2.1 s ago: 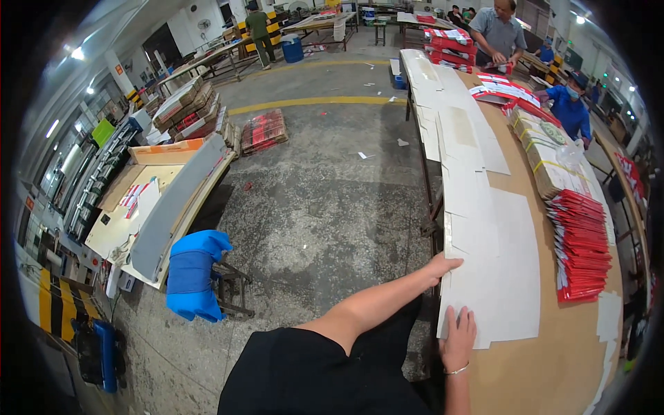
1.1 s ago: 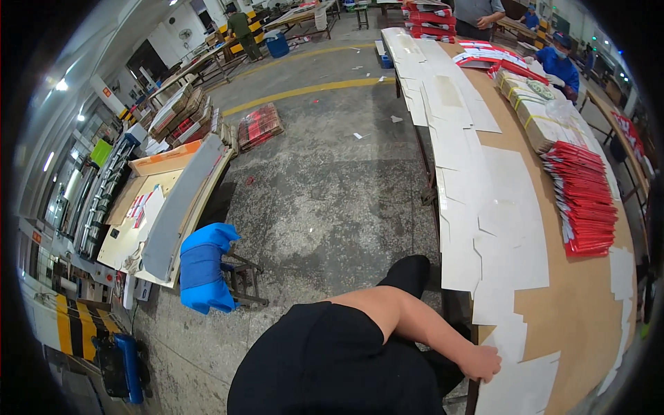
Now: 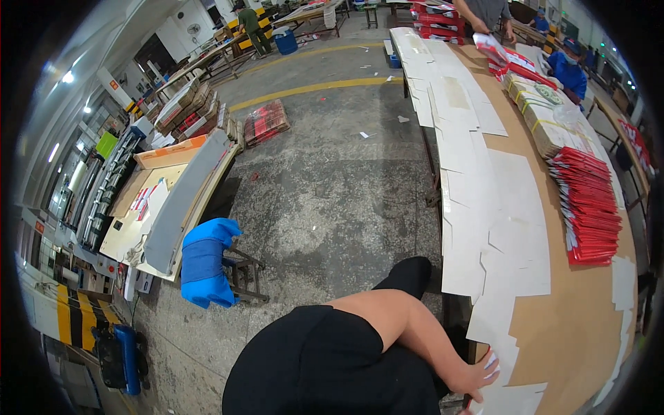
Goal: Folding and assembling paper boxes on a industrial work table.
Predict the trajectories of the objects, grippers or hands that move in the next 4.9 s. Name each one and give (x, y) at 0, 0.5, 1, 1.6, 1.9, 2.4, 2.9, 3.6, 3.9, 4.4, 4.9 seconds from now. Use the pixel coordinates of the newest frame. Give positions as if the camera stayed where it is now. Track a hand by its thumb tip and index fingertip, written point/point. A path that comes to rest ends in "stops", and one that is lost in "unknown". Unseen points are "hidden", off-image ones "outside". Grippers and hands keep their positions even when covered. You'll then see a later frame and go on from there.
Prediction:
red and white paper box blank: (495, 340) (494, 351) (500, 354) (511, 375) (509, 368) (509, 388) (501, 394) (545, 371) (544, 349) (567, 300) (568, 303)
left hand: (465, 397)/(476, 400) (451, 407)/(474, 402) (457, 339)/(492, 328) (495, 348)/(500, 342) (474, 321)/(488, 317) (500, 337)/(517, 322) (480, 364)/(500, 360) (505, 346)/(523, 331) (493, 344)/(510, 337) (496, 345)/(512, 339) (513, 325)/(529, 302)
right hand: (467, 410)/(473, 408) (489, 410)/(502, 410) (479, 370)/(498, 359) (480, 393)/(496, 383) (477, 390)/(498, 378) (474, 397)/(491, 383) (463, 395)/(475, 379) (522, 406)/(534, 398) (554, 387)/(570, 374) (574, 333)/(585, 322) (572, 333)/(582, 326)

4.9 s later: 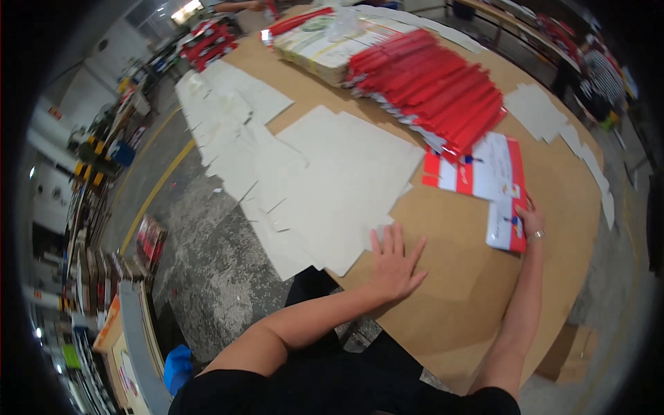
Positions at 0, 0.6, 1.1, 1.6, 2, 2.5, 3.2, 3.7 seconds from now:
red and white paper box blank: (488, 182) (476, 152) (440, 130) (463, 128) stops
red and white paper box blank: (327, 192) (327, 192) (327, 192) (327, 192) (348, 212) (347, 227) (440, 311) (438, 316)
left hand: (422, 273)/(420, 240) (408, 295)/(416, 272) (410, 291)/(417, 270) (416, 290)/(422, 270) (417, 363)/(422, 358) (389, 400)/(397, 400) (424, 363)/(441, 353) (416, 352)/(442, 348)
right hand: (516, 206)/(522, 189) (491, 136)/(497, 137) (449, 90)/(467, 95) (422, 102)/(444, 97) (365, 303)/(344, 273) (375, 292)/(351, 272) (466, 402)/(481, 392) (442, 371)/(450, 363)

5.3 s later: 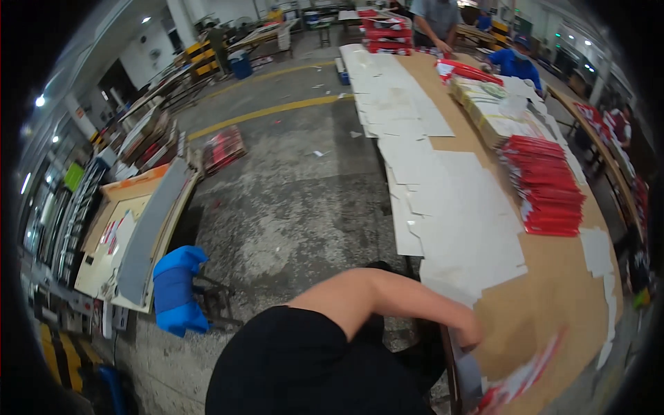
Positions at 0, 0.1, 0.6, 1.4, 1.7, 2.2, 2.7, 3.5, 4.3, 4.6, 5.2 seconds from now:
red and white paper box blank: (482, 348) (491, 349) (486, 352) (502, 375) (503, 375) (531, 349) (536, 291) (543, 228) (546, 222) stops
red and white paper box blank: (467, 223) (467, 223) (467, 223) (467, 223) (467, 223) (467, 223) (467, 223) (467, 223) (456, 235) (455, 231) (490, 298)
left hand: (454, 345)/(455, 341) (467, 338)/(468, 333) (434, 327)/(445, 319) (455, 353)/(477, 351) (457, 354)/(477, 348) (475, 352)/(495, 335) (466, 341)/(481, 332) (462, 347)/(477, 337) (458, 368)/(465, 362) (437, 364)/(446, 359) (451, 389)/(487, 377)
right hand: (468, 392)/(489, 383) (467, 389)/(482, 374) (460, 385)/(483, 370) (452, 388)/(460, 371) (450, 387)/(457, 370) (501, 391)/(513, 377) (553, 325)/(557, 315) (534, 231)/(537, 234) (441, 306)/(435, 279) (435, 311)/(431, 277) (478, 396)/(484, 387)

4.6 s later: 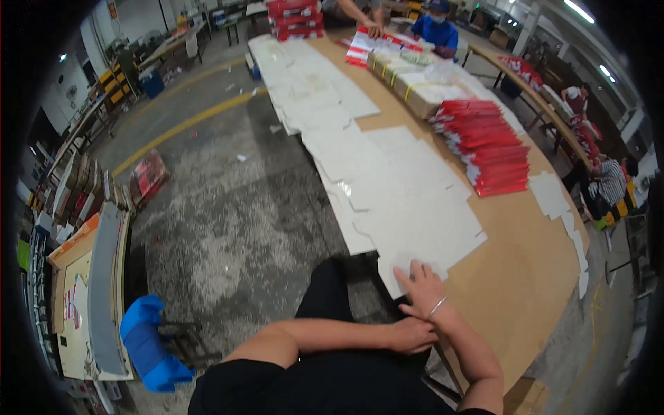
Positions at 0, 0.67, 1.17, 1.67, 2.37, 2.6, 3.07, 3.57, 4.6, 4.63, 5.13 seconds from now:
red and white paper box blank: (415, 218) (462, 280) (460, 310) (464, 333) (464, 331) (457, 310) (469, 323) (470, 329) (482, 331) stops
left hand: (425, 348)/(433, 341) (449, 372)/(481, 355) (456, 347)/(464, 339) (447, 337)/(467, 332) (432, 376)/(456, 361) (400, 356)/(415, 329) (422, 304)/(427, 301) (416, 306)/(430, 301) (440, 320)/(458, 310) (440, 320)/(458, 310) (445, 322)/(464, 312)
right hand: (410, 299)/(398, 268) (474, 367)/(478, 357) (477, 385)/(501, 384) (459, 368)/(463, 365) (464, 370)/(477, 359) (447, 356)/(453, 338) (459, 357)/(471, 342) (448, 354)/(462, 336) (446, 354)/(446, 339) (446, 354)/(446, 339) unknown

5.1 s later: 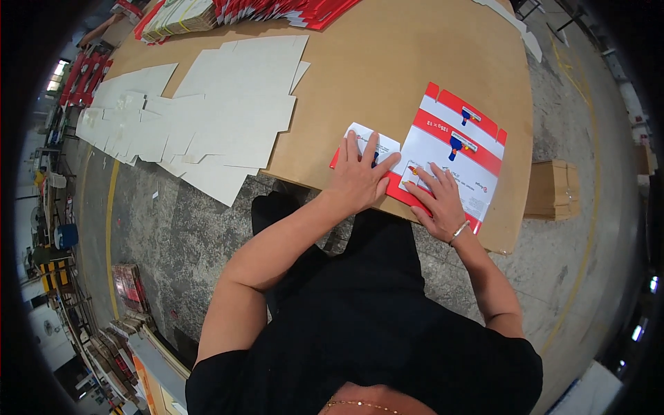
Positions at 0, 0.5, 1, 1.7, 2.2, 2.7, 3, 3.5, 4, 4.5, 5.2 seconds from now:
red and white paper box blank: (438, 159) (450, 97) (403, 39) (392, 41) (411, 61) (408, 65) (409, 70) (347, 6) (353, 4) stops
red and white paper box blank: (239, 107) (239, 107) (239, 107) (239, 107) (239, 107) (239, 107) (239, 107) (239, 107) (239, 107) (240, 109) (320, 139)
left hand: (386, 179)/(397, 154) (375, 158)/(376, 127) (356, 168)/(355, 138) (351, 155)/(353, 136) (312, 40)/(319, 31) (312, 36)/(320, 35) (310, 29)/(319, 26) (305, 33)/(312, 29) (308, 43)/(326, 26) (307, 209)/(311, 191) (361, 199)/(368, 160)

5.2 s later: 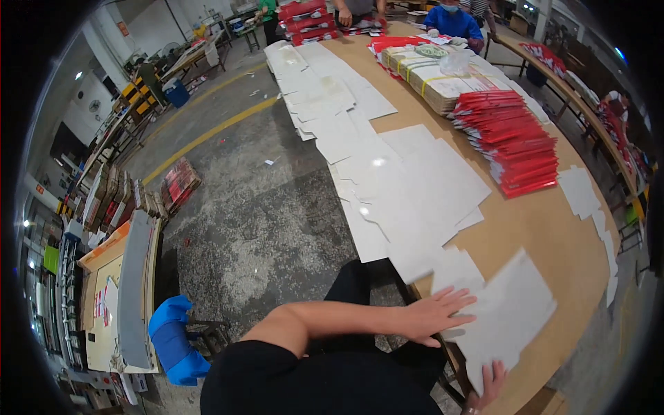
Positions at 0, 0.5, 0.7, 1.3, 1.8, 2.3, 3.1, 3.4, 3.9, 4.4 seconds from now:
red and white paper box blank: (462, 280) (469, 319) (469, 329) (471, 334) (479, 320) (476, 319) (489, 335) (492, 335) (498, 334) (501, 341)
left hand: (446, 334)/(475, 317) (470, 358)/(474, 348) (451, 369)/(466, 365) (455, 376)/(476, 371) (447, 382)/(462, 370) (431, 312)/(452, 305) (419, 304)/(439, 297) (457, 274)/(458, 247) (442, 325)/(468, 312) (455, 329)/(475, 318)
right hand: (475, 377)/(485, 366) (498, 384)/(515, 385) (472, 371)/(477, 365) (452, 389)/(452, 387) (478, 368)/(492, 358) (457, 352)/(472, 334) (459, 367)/(480, 348) (459, 369)/(478, 348) (456, 360)/(458, 344) (454, 363)/(466, 345)

